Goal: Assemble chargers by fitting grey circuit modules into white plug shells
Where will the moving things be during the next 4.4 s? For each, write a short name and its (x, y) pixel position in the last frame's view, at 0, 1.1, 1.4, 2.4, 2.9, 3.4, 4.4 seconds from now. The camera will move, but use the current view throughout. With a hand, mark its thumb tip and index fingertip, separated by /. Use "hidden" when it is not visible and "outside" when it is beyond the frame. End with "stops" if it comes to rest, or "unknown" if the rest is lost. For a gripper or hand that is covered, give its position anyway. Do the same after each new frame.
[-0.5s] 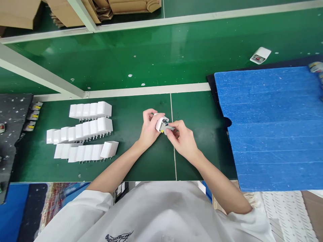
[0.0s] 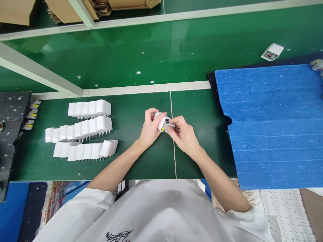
white plug shell: (163, 124) (164, 123) (164, 125) (162, 74) (221, 55) stops
white plug shell: (103, 108) (103, 108) (103, 108) (103, 108) (126, 109) (151, 111) (154, 114)
grey circuit module: (168, 126) (165, 126) (165, 128) (163, 79) hidden hidden (252, 58)
left hand: (166, 122)/(167, 114) (165, 127)/(170, 119) (164, 128)/(170, 123) (121, 115)/(118, 105) unknown
right hand: (167, 127)/(170, 126) (167, 129)/(168, 121) (170, 132)/(166, 122) (166, 83)/(172, 74) (257, 69)/(262, 58) outside (164, 118)/(168, 108)

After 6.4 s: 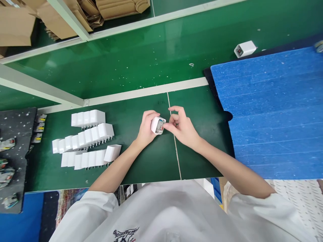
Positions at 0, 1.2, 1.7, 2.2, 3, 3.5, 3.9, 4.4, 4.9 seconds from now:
white plug shell: (158, 125) (159, 124) (159, 124) (145, 121) (223, 53) stops
white plug shell: (97, 117) (97, 117) (97, 117) (97, 117) (123, 114) (143, 111) (161, 116) (157, 117) (161, 119)
grey circuit module: (160, 126) (160, 128) (160, 127) (147, 124) (186, 89) (220, 58) stops
grey circuit module: hidden hidden hidden hidden hidden hidden (292, 103) (166, 119) (166, 122)
left hand: (165, 126)/(160, 115) (163, 127)/(168, 118) (161, 126)/(168, 118) (156, 124)/(159, 109) unknown
right hand: (160, 124)/(166, 112) (168, 129)/(163, 119) (169, 130)/(163, 119) (164, 122)/(160, 113) (297, 72)/(312, 52) outside (268, 106)/(302, 101) (167, 119)/(167, 112) (165, 121)/(169, 119)

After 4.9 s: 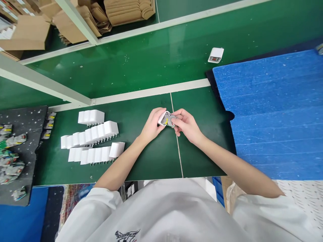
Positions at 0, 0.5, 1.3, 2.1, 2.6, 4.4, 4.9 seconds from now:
white plug shell: (164, 118) (164, 121) (167, 121) (167, 121) (168, 121) (222, 50) (222, 50)
white plug shell: (96, 116) (96, 116) (96, 116) (96, 116) (96, 116) (155, 114) (164, 117)
grey circuit module: (169, 120) (170, 122) (167, 123) (165, 124) (165, 124) hidden (256, 49)
left hand: (167, 121)/(167, 109) (168, 124)/(167, 108) (172, 130)/(171, 112) (166, 122)/(173, 117) (166, 125)/(170, 117) (159, 119)/(155, 112) (164, 120)/(165, 109)
right hand: (168, 119)/(172, 117) (167, 126)/(174, 120) (167, 123)/(167, 117) (172, 128)/(167, 118) (173, 128)/(167, 118) outside (185, 108)/(184, 107)

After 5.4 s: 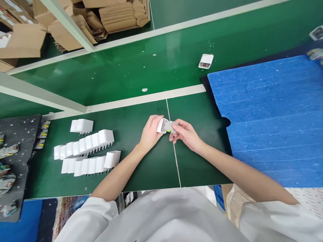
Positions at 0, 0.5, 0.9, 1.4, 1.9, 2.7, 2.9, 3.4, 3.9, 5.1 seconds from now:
white plug shell: (161, 126) (164, 126) (165, 127) (167, 130) (169, 132) (168, 128) (168, 129) (167, 129) (159, 117) (225, 59)
grey circuit module: (169, 126) (170, 128) (171, 129) (172, 130) (168, 133) (169, 130) (169, 132) (170, 132) (165, 116) hidden
left hand: (166, 126)/(164, 117) (166, 127)/(166, 117) (167, 128)/(166, 118) (168, 130)/(168, 119) (174, 139)/(175, 122) (167, 129)/(173, 123) (168, 131)/(173, 124) (166, 132)/(173, 124) (146, 131)/(147, 117) unknown
right hand: (170, 124)/(175, 129) (169, 124)/(177, 130) (167, 126)/(177, 131) (167, 131)/(177, 134) (168, 134)/(167, 124) (172, 135)/(167, 124) (173, 135)/(168, 124) (173, 134)/(169, 123) (162, 119)/(166, 110) outside

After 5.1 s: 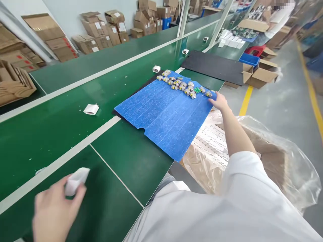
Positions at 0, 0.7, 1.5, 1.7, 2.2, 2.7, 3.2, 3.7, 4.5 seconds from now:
white plug shell: hidden (81, 175) (87, 177) (86, 177) (79, 182) (86, 183) (83, 178) (88, 178) (84, 180)
grey circuit module: (213, 95) (132, 114) (84, 175) (87, 174) (86, 181) (85, 184) (86, 180) (90, 180) (89, 181)
right hand: (208, 99)/(212, 92) (133, 115)/(138, 108) (89, 180)/(100, 166) (91, 182)/(100, 168) (94, 189)/(95, 179) (96, 179)/(94, 173) (103, 176)/(100, 167) (108, 175)/(100, 170) (109, 174)/(101, 169)

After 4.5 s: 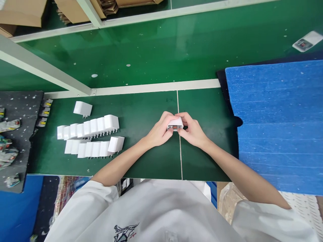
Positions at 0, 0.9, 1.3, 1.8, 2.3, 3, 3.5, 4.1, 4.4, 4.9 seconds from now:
white plug shell: (175, 123) (139, 126) (166, 70) (292, 43) stops
white plug shell: (83, 109) (83, 109) (100, 113) (128, 119) (161, 126) (169, 118) (170, 120) stops
grey circuit module: (175, 126) (145, 128) (167, 75) hidden hidden (262, 48) stops
grey circuit module: hidden hidden hidden outside outside (185, 118) (184, 120) (184, 121) (184, 121) (181, 123)
left hand: (173, 126)/(179, 120) (151, 128)/(157, 114) (104, 97)/(102, 102) unknown
right hand: (178, 130)/(174, 119) (150, 127)/(148, 117) (166, 78)/(171, 67) (280, 57)/(290, 43) outside (179, 125)/(179, 112) (179, 127)/(180, 117) (178, 127)/(180, 116) (178, 127)/(180, 117) (176, 129)/(177, 120)

